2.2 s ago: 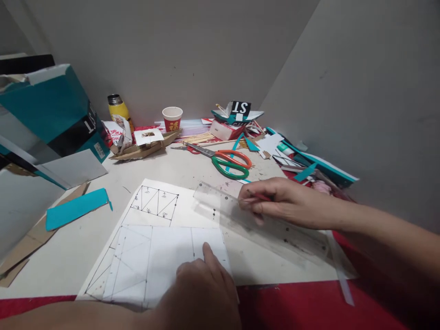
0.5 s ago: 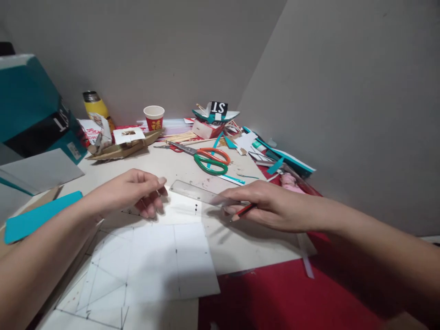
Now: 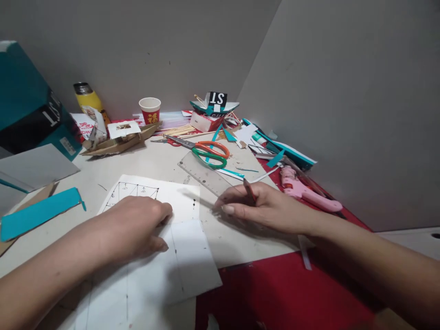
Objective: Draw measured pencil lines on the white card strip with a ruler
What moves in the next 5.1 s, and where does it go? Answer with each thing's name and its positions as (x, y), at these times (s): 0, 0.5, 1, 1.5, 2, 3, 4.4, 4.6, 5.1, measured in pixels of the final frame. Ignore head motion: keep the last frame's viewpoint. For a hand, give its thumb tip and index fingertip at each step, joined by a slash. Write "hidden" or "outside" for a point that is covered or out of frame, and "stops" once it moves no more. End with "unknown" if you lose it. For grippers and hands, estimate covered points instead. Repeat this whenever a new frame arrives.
clear plastic ruler: (223, 190) (204, 196) (203, 205) (234, 191) (229, 186) (223, 187) (219, 160) (219, 160) (222, 155)
red and black pencil: (250, 194) (220, 193) (224, 202) (252, 187) (256, 191) (253, 188) (244, 156) (243, 156) (246, 151)
white card strip with pencil lines: (151, 273) (152, 285) (149, 267) (177, 198) (157, 215) (139, 224) (154, 211) (155, 212) (155, 206)
left hand: (160, 243)/(157, 230) (164, 261)/(164, 242) (169, 217)/(169, 208) (142, 154)/(148, 163) (143, 183)/(140, 182) (146, 188)/(161, 180) (155, 212)/(163, 209) (157, 212)/(165, 210) (158, 205)/(170, 198)
right hand: (219, 210)/(215, 214) (194, 221)/(190, 213) (194, 239)/(202, 228) (213, 200)/(217, 202) (220, 192)/(215, 204) (218, 186)/(210, 195) (203, 174)/(208, 180) (204, 175)/(208, 181) (205, 170)/(207, 175)

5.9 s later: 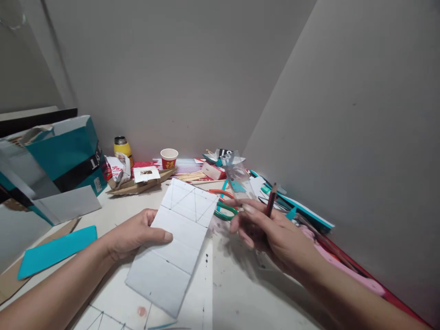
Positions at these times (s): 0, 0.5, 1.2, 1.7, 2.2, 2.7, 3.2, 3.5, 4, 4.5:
clear plastic ruler: (251, 213) (254, 209) (250, 209) (242, 209) (226, 217) (232, 213) (233, 211) (234, 208) (232, 213) (221, 237)
red and black pencil: (270, 204) (273, 204) (271, 208) (266, 216) (248, 229) (252, 223) (253, 222) (255, 220) (252, 221) (239, 242)
white card strip with pencil lines: (174, 243) (172, 233) (173, 219) (172, 213) (189, 223) (198, 218) (198, 216) (195, 211) (194, 214) (192, 250)
left hand: (175, 240)/(184, 229) (173, 225)/(182, 218) (171, 212)/(179, 212) (168, 206)/(175, 203) (184, 215)/(192, 211) (193, 249)/(203, 243) (194, 259)/(206, 251) (190, 252)/(202, 244) (187, 256)/(199, 246) (181, 227)/(175, 222)
right hand: (237, 205)/(223, 206) (245, 199)/(224, 208) (243, 204)/(222, 211) (233, 216)/(218, 222) (216, 243)/(222, 249) (218, 236)/(224, 243) (218, 235)/(226, 241) (218, 233)/(224, 235) (218, 236)/(222, 236) (215, 262)/(228, 267)

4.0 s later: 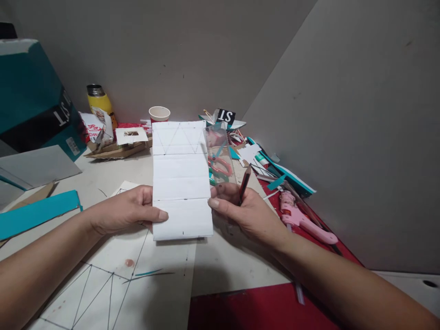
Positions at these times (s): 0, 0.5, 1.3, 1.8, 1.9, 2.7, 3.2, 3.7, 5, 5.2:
clear plastic ruler: (223, 178) (208, 201) (200, 257) (200, 252) (201, 249) (205, 222) (216, 191) (203, 181) (199, 170) (200, 168)
red and black pencil: (243, 186) (225, 206) (236, 276) (226, 267) (226, 266) (237, 230) (238, 192) (219, 179) (212, 167) (213, 164)
white card strip with pencil lines: (181, 180) (178, 214) (176, 205) stops
left hand: (172, 220)/(185, 210) (167, 193)/(161, 187) (159, 183)/(158, 173) (171, 201)/(162, 217) (170, 200)/(161, 218) (179, 220)/(187, 235) (154, 176)/(151, 181) (155, 178)/(154, 172) (157, 179)/(159, 172) (159, 179)/(159, 173)
right hand: (205, 201)/(209, 201) (199, 224)/(211, 227) (231, 257)/(199, 242) (225, 253)/(200, 238) (226, 251)/(201, 237) (220, 227)/(199, 224) (230, 193)/(208, 182) (213, 180)/(198, 177) (210, 170)/(196, 170) (210, 168)/(198, 167)

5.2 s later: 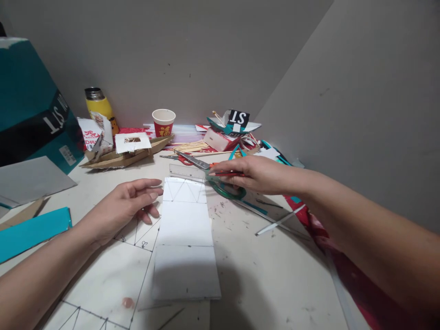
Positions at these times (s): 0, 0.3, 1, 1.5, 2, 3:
clear plastic ruler: (212, 178) (211, 178) (208, 194) (209, 196) (231, 244) (217, 232)
red and black pencil: (227, 174) (226, 174) (231, 191) (232, 191) (289, 245) outside
left hand: (163, 194)/(163, 185) (163, 193)/(163, 185) (165, 192)/(164, 185) (166, 194)/(164, 185) (195, 243)/(194, 239) (167, 234)/(172, 236)
right hand: (223, 179)/(208, 177) (223, 179)/(206, 176) (226, 195)/(207, 196) (228, 195)/(207, 195) (278, 241)/(242, 242) outside

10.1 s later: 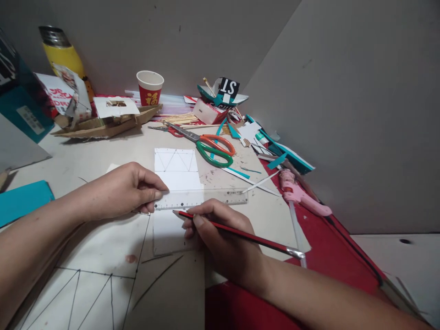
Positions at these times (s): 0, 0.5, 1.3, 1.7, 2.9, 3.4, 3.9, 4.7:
clear plastic ruler: (201, 199) (201, 199) (201, 199) (200, 199) (202, 198) (229, 208) (228, 194) (224, 194)
red and black pencil: (235, 232) (231, 230) (231, 231) (231, 231) (308, 259) (285, 223) (265, 199) (259, 201)
left hand: (168, 198)/(169, 203) (166, 195)/(169, 203) (165, 197)/(170, 203) (165, 197)/(170, 203) (166, 198)/(168, 198) (192, 205)/(194, 203) (188, 184)/(186, 184) (200, 191)/(204, 194)
right hand: (192, 217)/(185, 220) (189, 218)/(184, 221) (189, 219)/(184, 223) (189, 218)/(183, 222) (256, 216)/(226, 213) (237, 197)/(233, 203) (230, 188)/(233, 195) (228, 189)/(227, 196)

